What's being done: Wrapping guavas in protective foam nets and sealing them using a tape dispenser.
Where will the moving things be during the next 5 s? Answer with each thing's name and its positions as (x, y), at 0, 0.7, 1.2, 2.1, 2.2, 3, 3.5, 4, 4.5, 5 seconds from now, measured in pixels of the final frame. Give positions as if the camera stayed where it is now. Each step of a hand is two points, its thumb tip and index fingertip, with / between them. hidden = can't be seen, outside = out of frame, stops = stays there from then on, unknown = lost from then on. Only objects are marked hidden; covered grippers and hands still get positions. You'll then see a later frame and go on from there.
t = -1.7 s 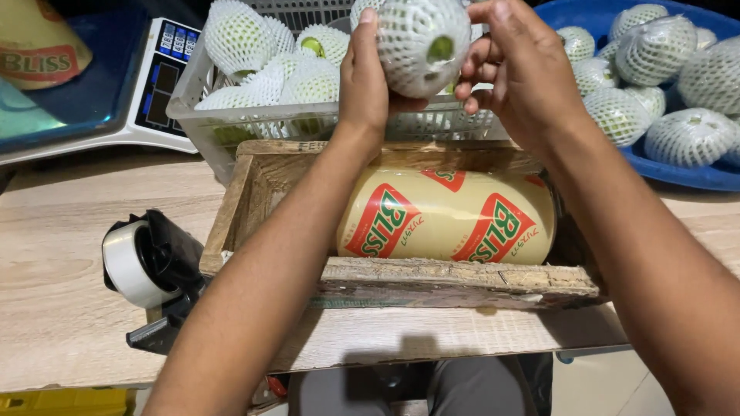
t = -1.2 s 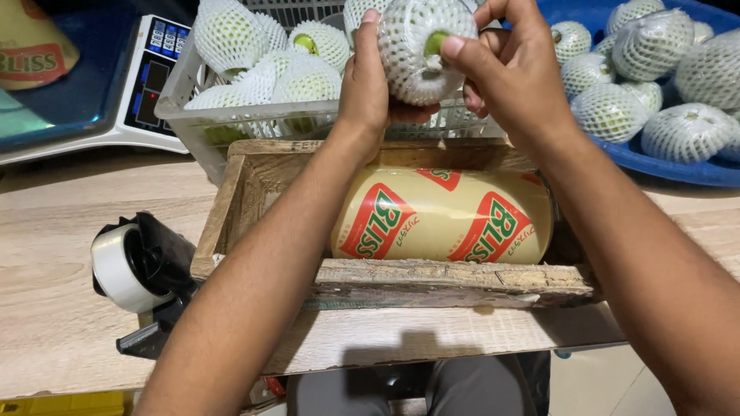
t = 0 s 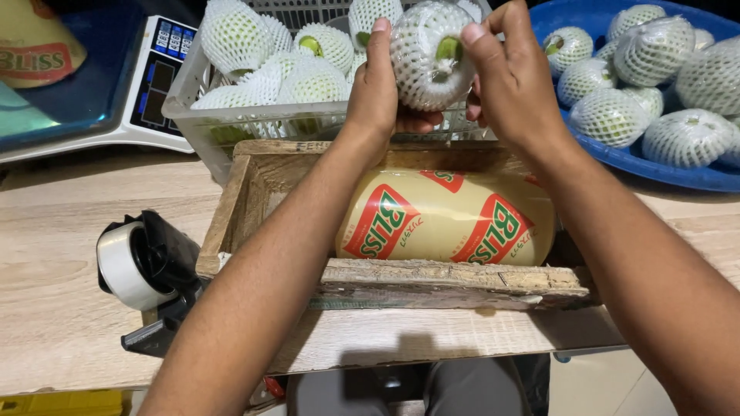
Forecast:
guava in white foam net: (434, 55) (428, 53) (415, 45) (446, 42) (445, 40) (596, 45) (580, 77) (564, 85) stops
left hand: (380, 21)/(433, 65) (374, 19)/(430, 58) (350, 18)/(414, 46) (396, 21)/(454, 70) (399, 23)/(451, 70) (583, 33)/(559, 34) (581, 72)/(573, 57) outside (233, 49)/(223, 32) (271, 45)/(200, 9)
right hand: (467, 29)/(483, 44) (464, 30)/(478, 42) (431, 78)/(456, 32) (442, 66)/(458, 28) (425, 82)/(456, 25) (568, 78)/(610, 26) (550, 110)/(582, 65) (479, 36)/(483, 7) (300, 82)/(336, 54) (300, 77)/(328, 61)

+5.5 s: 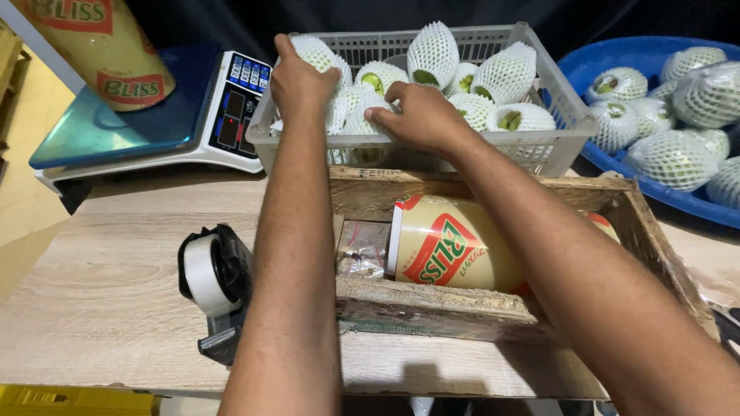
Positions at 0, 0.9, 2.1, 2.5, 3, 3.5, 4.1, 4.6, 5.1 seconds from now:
guava in white foam net: (310, 60) (318, 28) (495, 76) (487, 80) (492, 82) (485, 83) (491, 88) (502, 90) (501, 89)
left hand: (335, 71)/(293, 48) (324, 6)/(293, 4) (496, 80)/(459, 54) (458, 44)/(474, 59) (507, 107)/(467, 55) (492, 78)/(470, 56) (481, 61)/(486, 71) (501, 103)/(478, 81) (498, 111)/(475, 94)
right hand: (365, 112)/(387, 101) (375, 95)/(392, 72) (513, 94)/(527, 47) (532, 74)/(531, 45) (520, 89)/(533, 73) (519, 93)/(530, 66) (480, 135)/(523, 50) (490, 126)/(533, 49) (489, 133)/(531, 59)

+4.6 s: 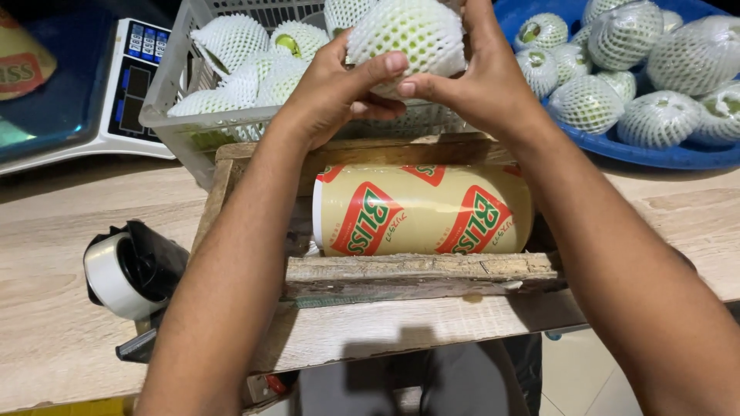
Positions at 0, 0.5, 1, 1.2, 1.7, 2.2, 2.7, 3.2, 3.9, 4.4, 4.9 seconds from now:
guava in white foam net: (407, 44) (406, 44) (458, 25) (492, 19) (466, 25) (519, 52) (590, 167) (569, 195) (564, 178) (597, 174) (622, 165)
yellow Bliss cling film roll: (423, 211) (423, 211) (423, 211) (430, 212) (420, 213) (421, 213) (424, 213) (420, 217) (416, 215) (437, 217) (439, 220)
left hand: (402, 59)/(389, 36) (403, 68)/(388, 50) (420, 48)/(426, 41) (479, 146)/(459, 158) (474, 152)/(466, 166) (484, 163)/(470, 168) (502, 146)/(481, 145) (484, 158)/(468, 160) (432, 156)/(421, 158) (396, 188)/(407, 190) (392, 198)/(386, 194)
right hand: (401, 84)/outside (401, 92)/(433, 8) (452, 22)/outside outside outside (592, 15)/(520, 7) (649, 159)/(554, 116) (606, 174)/(524, 162) (623, 153)/(525, 136) (678, 159)/(549, 120) (726, 152)/(582, 93)

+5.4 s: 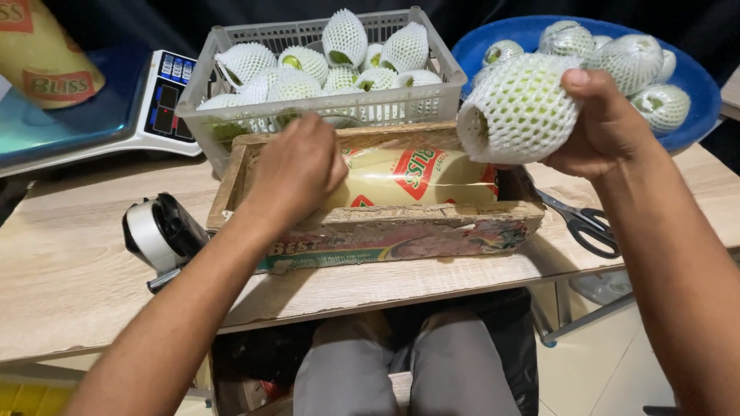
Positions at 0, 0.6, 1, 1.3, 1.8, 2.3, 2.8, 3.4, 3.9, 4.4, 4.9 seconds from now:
guava in white foam net: (518, 109) (583, 50) (597, 59) (603, 58) (462, 152) (419, 146) (427, 143) (429, 131) (424, 137) (427, 126) (440, 151)
yellow Bliss cling film roll: (405, 178) (400, 181) (402, 181) (403, 181) (368, 175) (359, 184) (409, 184) stops
left hand: (332, 151)/(326, 154) (361, 20)/(368, 28) (461, 51)/(442, 67) (484, 60)/(493, 46) (463, 3)/(442, 16) (537, 23)/(514, 48) (465, 192)/(463, 194) (405, 178)/(381, 169) (441, 128)/(407, 130) (438, 167)/(391, 119) (454, 211)/(402, 127)
right hand: (564, 81)/(497, 63) (688, 8)/outside outside outside (503, 142)/(452, 109) (453, 110)/(412, 136) (505, 102)/(412, 125) (447, 122)/(433, 108) (429, 149)/(430, 113) (506, 174)/(494, 185) (475, 127)/(426, 147)

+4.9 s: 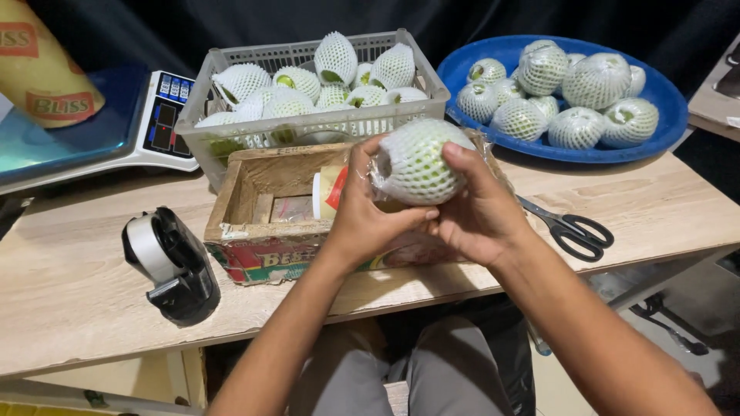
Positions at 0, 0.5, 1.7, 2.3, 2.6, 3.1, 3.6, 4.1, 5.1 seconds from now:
guava in white foam net: (423, 162) (419, 159) (393, 116) (392, 120) (393, 121) (383, 105) (342, 74) (417, 95) (374, 47)
black-handled scissors: (560, 225) (560, 225) (579, 218) (545, 166) (500, 157) (435, 138) (458, 120) (563, 219) hidden
left hand: (437, 218)/(387, 140) (392, 165)/(397, 187) (394, 110)/(361, 104) (393, 119)/(365, 107) (389, 117)/(366, 104) (366, 95)/(365, 93) (310, 71)/(337, 65) (420, 92)/(389, 82) (400, 80)/(355, 41)
right hand: (454, 139)/(411, 158) (417, 173)/(405, 147) (592, 233)/(598, 231) (548, 204)/(550, 176) (513, 180)/(508, 173) (450, 167)/(451, 153) (456, 155)/(482, 147) (563, 235)/(574, 232) (401, 12)/(369, 39)

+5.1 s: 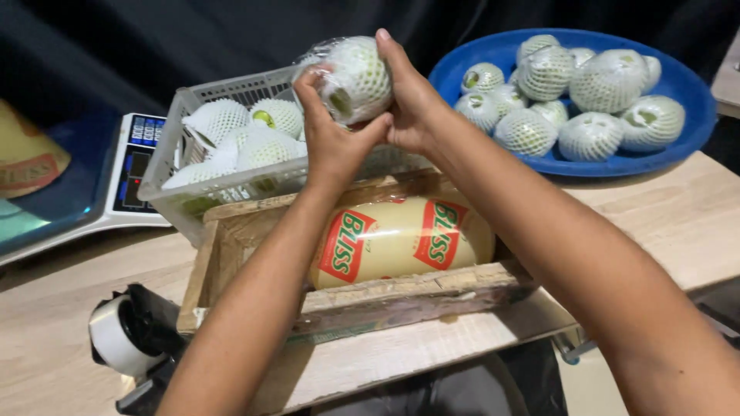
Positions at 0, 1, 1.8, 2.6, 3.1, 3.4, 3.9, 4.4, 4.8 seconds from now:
guava in white foam net: (353, 80) (361, 94) (365, 96) (354, 118) (352, 114) (360, 118) (363, 135) (370, 144) (359, 136)
left hand: (386, 114)/(328, 76) (327, 91)/(319, 110) (325, 102)/(322, 99) (327, 93)/(329, 85) (275, 55)/(275, 52) (310, 90)/(309, 64) (315, 87)/(317, 80) (320, 109)/(341, 87) (317, 83)/(325, 79)
right hand: (380, 38)/(346, 69) (359, 137)/(360, 63) (356, 138)/(364, 55) (351, 161)/(346, 82) (344, 156)/(350, 82) (364, 143)/(362, 84) (364, 149)/(358, 110) (371, 141)/(354, 116) (365, 131)/(354, 110)

